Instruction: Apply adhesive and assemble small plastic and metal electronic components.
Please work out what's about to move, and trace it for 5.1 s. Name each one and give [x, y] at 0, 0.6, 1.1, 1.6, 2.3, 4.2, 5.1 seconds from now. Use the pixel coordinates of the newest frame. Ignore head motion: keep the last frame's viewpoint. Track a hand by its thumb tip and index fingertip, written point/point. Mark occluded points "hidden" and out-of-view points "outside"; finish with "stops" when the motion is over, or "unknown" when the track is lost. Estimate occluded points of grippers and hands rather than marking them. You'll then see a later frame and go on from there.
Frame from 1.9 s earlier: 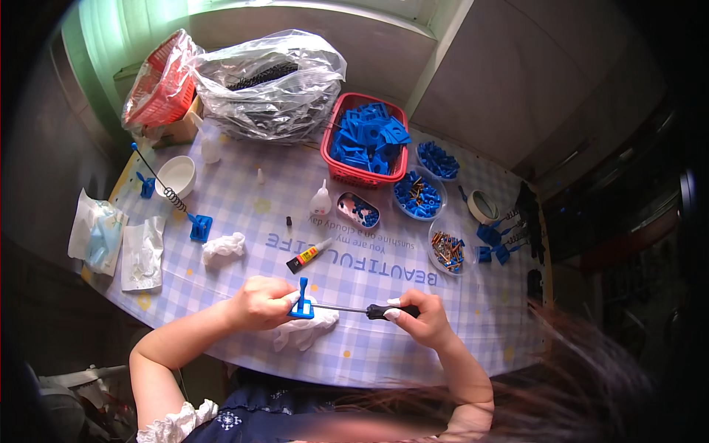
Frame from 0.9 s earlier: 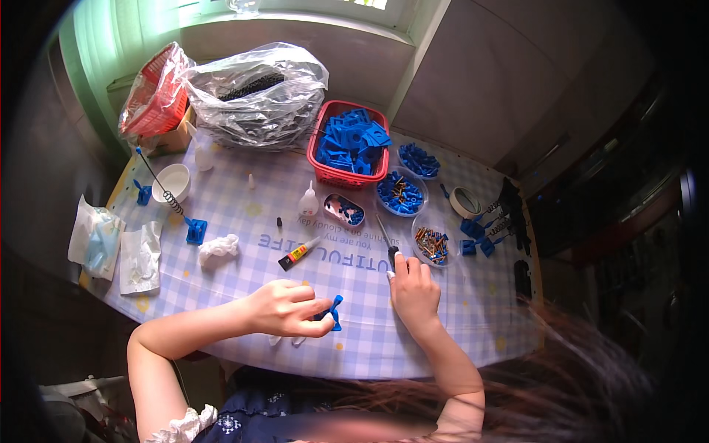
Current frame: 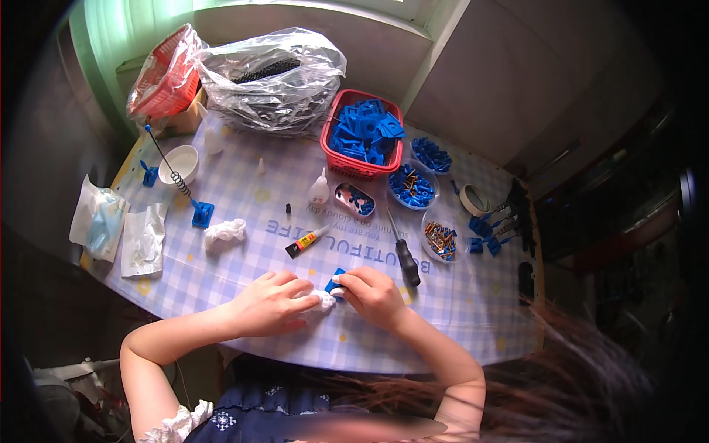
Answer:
blue plastic base with stem: [336, 282] [331, 285] [351, 290] [362, 281] [332, 288] [327, 292] [326, 292]
long crumpled white tissue: [317, 301] [275, 281] [336, 253] [323, 293] [230, 295] [247, 253] [247, 253]
left hand: [302, 318]/[313, 298] [254, 292]/[264, 280] [318, 271]/[322, 262] [295, 306]/[310, 294] [279, 255]/[271, 237] [303, 248]/[299, 240] [303, 249]/[299, 240]
right hand: [346, 291]/[342, 279] [342, 288]/[343, 276] [361, 291]/[361, 281] [369, 282]/[370, 273] [340, 293]/[340, 280] [338, 293]/[339, 286] [338, 292]/[337, 286]

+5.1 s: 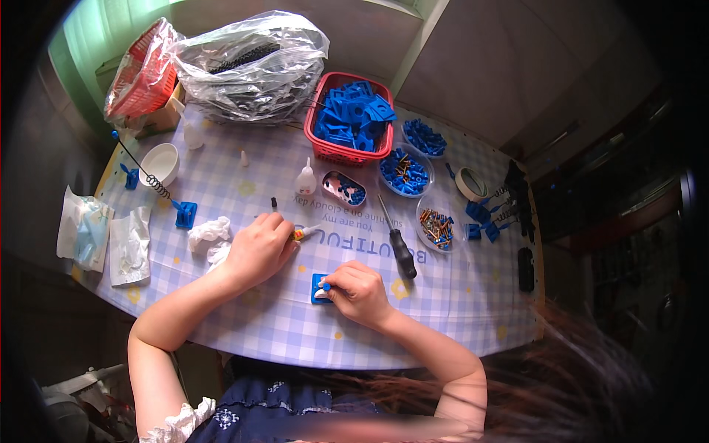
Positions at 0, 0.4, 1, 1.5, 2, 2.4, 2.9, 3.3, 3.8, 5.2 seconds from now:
blue plastic base with stem: [319, 289] [318, 289] [317, 297] [318, 297] [322, 299] stops
left hand: [292, 245]/[288, 235] [292, 245]/[287, 232] [325, 313]/[334, 286] [320, 304]/[333, 286] [319, 306]/[330, 292] [319, 307]/[331, 298] [320, 315]/[331, 306] [324, 315]/[332, 310] [325, 317]/[333, 313] [320, 311]/[327, 305]
right hand: [331, 288]/[329, 282] [330, 288]/[330, 282] [329, 301]/[331, 292] [337, 303]/[330, 294] [337, 306]/[335, 298] [338, 307]/[337, 301] stops

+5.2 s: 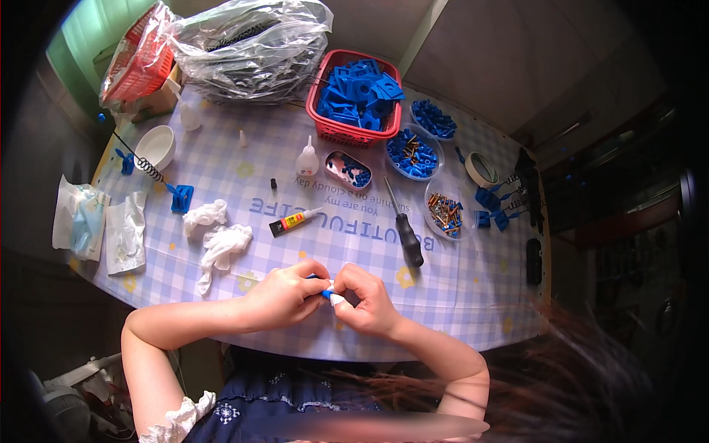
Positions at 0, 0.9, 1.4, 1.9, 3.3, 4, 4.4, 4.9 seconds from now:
tiny blue plastic cap: hidden hidden hidden hidden hidden hidden [350, 166] [358, 183]
left hand: [321, 299]/[328, 293] [324, 292]/[334, 272] [325, 291]/[332, 266] [325, 289]/[326, 278] [328, 289]/[330, 257] [291, 234]/[289, 215] [287, 228]/[284, 219] [285, 184]/[279, 167]
right hand: [338, 300]/[338, 294] [361, 275]/[361, 269] [364, 275]/[363, 269] [359, 274]/[355, 271] [423, 156]/[425, 147] [362, 170]/[363, 168] [352, 167]/[359, 159] [367, 192]/[359, 183]

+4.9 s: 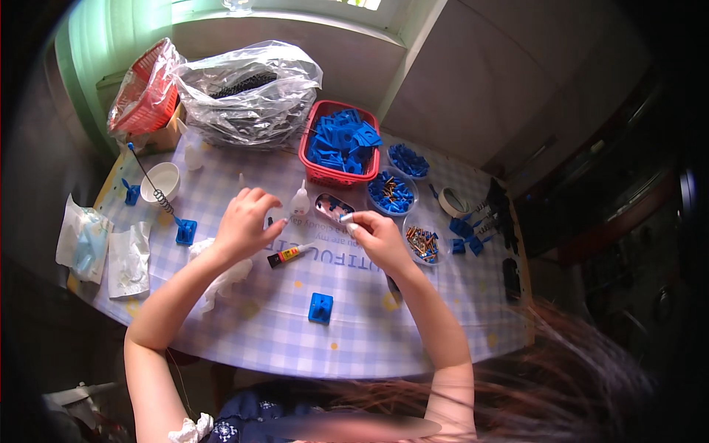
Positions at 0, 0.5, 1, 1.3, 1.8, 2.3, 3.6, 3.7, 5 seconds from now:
tiny blue plastic cap: [345, 220] [337, 211] [338, 232] [338, 247] [339, 272] hidden [339, 277] [339, 278] [352, 273]
left hand: [282, 222]/[276, 207] [324, 216]/[338, 200] [334, 213]/[332, 209] [329, 237]/[337, 224] [328, 270]/[332, 260] [329, 262]/[333, 258] [329, 271]/[327, 247] [329, 270]/[326, 247] [327, 277]/[335, 246]
right hand: [352, 229]/[345, 220] [345, 218]/[337, 214] [363, 209]/[355, 200] [367, 241]/[357, 231] [347, 278]/[336, 267] [342, 280]/[334, 269] [345, 282]/[335, 275] [345, 281]/[335, 276] [358, 276]/[349, 262]

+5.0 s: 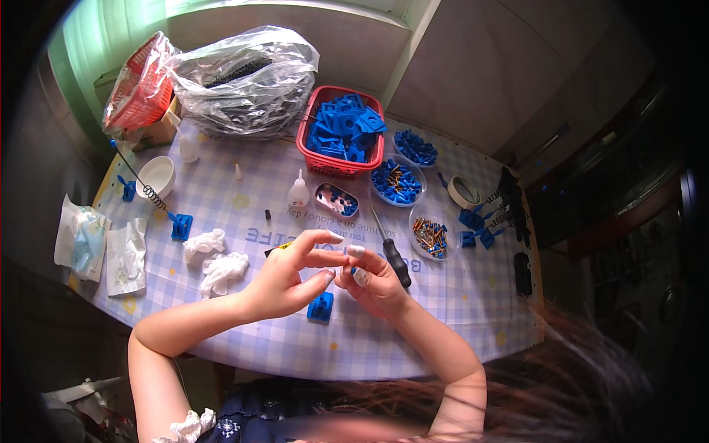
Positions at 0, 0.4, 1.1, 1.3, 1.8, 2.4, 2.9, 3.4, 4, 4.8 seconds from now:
yellow and black glue tube: [281, 248] [289, 248] [288, 255] [286, 257] [287, 258] [304, 259] [301, 259] [302, 254] [303, 259] [305, 261]
tiny blue plastic cap: [353, 270] [344, 260] [343, 262] [342, 263] [340, 267] [340, 275] [335, 280] stops
left hand: [326, 275]/[334, 241] [284, 255]/[281, 246] [286, 261]/[281, 253] [283, 264]/[278, 255] [287, 267]/[282, 255] [300, 268]/[303, 253] [295, 262]/[299, 254] [294, 248]/[296, 248] [295, 254]/[295, 252] [296, 257]/[295, 254]
right hand: [360, 273]/[350, 258] [351, 263]/[341, 253] [348, 263]/[339, 259] [349, 266]/[341, 261] [345, 273]/[345, 265] [344, 277]/[349, 265] [340, 281]/[344, 269] stops

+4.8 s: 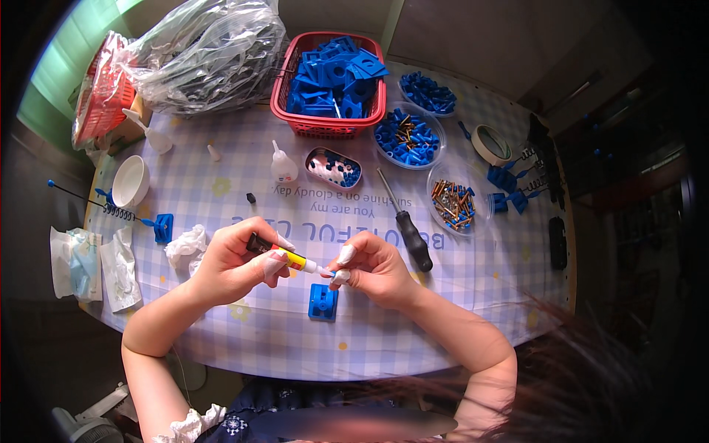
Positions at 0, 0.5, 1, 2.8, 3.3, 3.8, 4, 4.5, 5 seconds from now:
yellow and black glue tube: [291, 259] [292, 259] [292, 260] [290, 260] [286, 241] [283, 245] [284, 254] [287, 262] [287, 262]
left hand: [279, 256]/[279, 250] [280, 255]/[279, 252] [279, 254]/[278, 251] [278, 255]/[277, 251] [274, 247]/[274, 236] [272, 250]/[271, 236] [272, 263]/[268, 246] [279, 271]/[275, 258] [280, 271]/[276, 258]

